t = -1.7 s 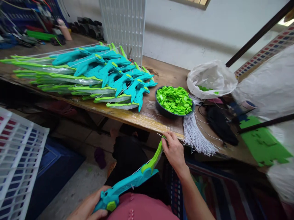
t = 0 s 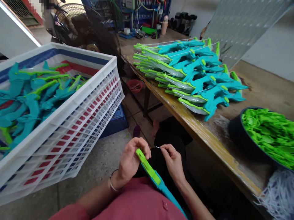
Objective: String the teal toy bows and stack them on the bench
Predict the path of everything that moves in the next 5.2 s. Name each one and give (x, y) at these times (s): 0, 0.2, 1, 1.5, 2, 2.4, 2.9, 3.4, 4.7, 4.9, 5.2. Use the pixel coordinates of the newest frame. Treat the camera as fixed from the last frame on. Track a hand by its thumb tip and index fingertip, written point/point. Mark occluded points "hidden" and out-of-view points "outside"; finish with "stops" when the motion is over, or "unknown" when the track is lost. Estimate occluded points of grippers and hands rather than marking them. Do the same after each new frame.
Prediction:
teal and green toy bow: (172, 199) (174, 199) (172, 199) (171, 194) (149, 172) (162, 185) (169, 192) (171, 192) (176, 194) (176, 194) (183, 197)
white bow string: (159, 147) (158, 151) (144, 149) (144, 150) (166, 163) (187, 175) (168, 158) (198, 185) (202, 188) stops
left hand: (135, 142)/(146, 148) (141, 139)/(146, 147) (135, 141)/(140, 150) (136, 141)/(141, 150) (141, 137)/(144, 143) (143, 137)/(147, 141) (148, 138)/(153, 143) (151, 140)/(151, 144) (154, 142)/(152, 146) stops
right hand: (162, 147)/(159, 151) (163, 149)/(160, 153) (148, 145)/(144, 154) (148, 146)/(144, 153) (147, 149)/(141, 146) (149, 148)/(143, 143) (167, 128)/(165, 132) (154, 144)/(153, 148) (157, 142)/(156, 146) (156, 143)/(157, 145) (156, 146)/(153, 147)

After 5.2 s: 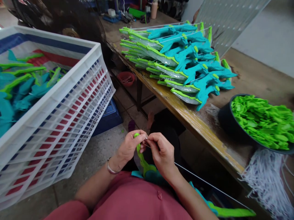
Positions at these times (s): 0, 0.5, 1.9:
right hand: (149, 140)/(146, 142) (152, 143)/(148, 141) (158, 147)/(157, 151)

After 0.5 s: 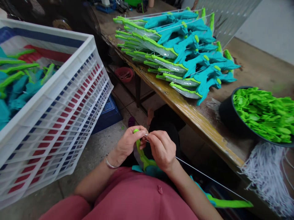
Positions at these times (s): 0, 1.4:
teal and green toy bow: (172, 180) (174, 186)
right hand: (151, 140)/(146, 137) (157, 144)/(156, 148)

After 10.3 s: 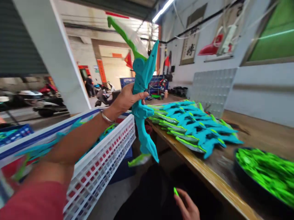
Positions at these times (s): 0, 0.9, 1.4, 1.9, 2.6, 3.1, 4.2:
teal and green toy bow: (141, 110) (169, 194) (169, 210) (169, 211) (168, 210) (167, 209) (173, 216)
small green plastic clip: (176, 192) (176, 203) (173, 215) (171, 213) (171, 212) (170, 212) outside
left hand: (151, 96)/(144, 94) (167, 184)/(162, 176) (168, 208)/(163, 198) (167, 211)/(164, 199) (168, 210)/(164, 198) (168, 210)/(165, 201) outside/(167, 203)
right hand: (176, 193)/(175, 189) (174, 203)/(176, 203) (168, 213)/(172, 218) (174, 219)/(171, 211) (172, 219)/(170, 210) outside/(168, 208) (174, 218)/(176, 217)

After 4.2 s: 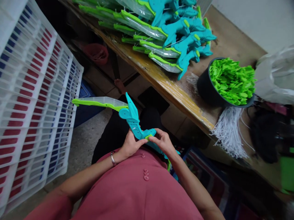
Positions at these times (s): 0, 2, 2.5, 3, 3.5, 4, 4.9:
teal and green toy bow: (146, 135) (143, 147) (141, 139) (142, 138) (143, 142) (143, 146) (142, 144)
small green plastic clip: hidden hidden hidden (160, 126) (147, 141) (146, 146) (144, 144)
left hand: (147, 139)/(140, 129) (140, 141)/(141, 134) (138, 132)/(142, 124) (142, 129)/(144, 124) (145, 133)/(147, 129) (146, 137)/(149, 131) (146, 140)/(144, 132)
right hand: (148, 137)/(148, 134) (222, 89)/(224, 90) (224, 88)/(225, 87) (161, 129)/(162, 123) (151, 143)/(148, 143) (153, 149)/(146, 148) (140, 151)/(143, 143)

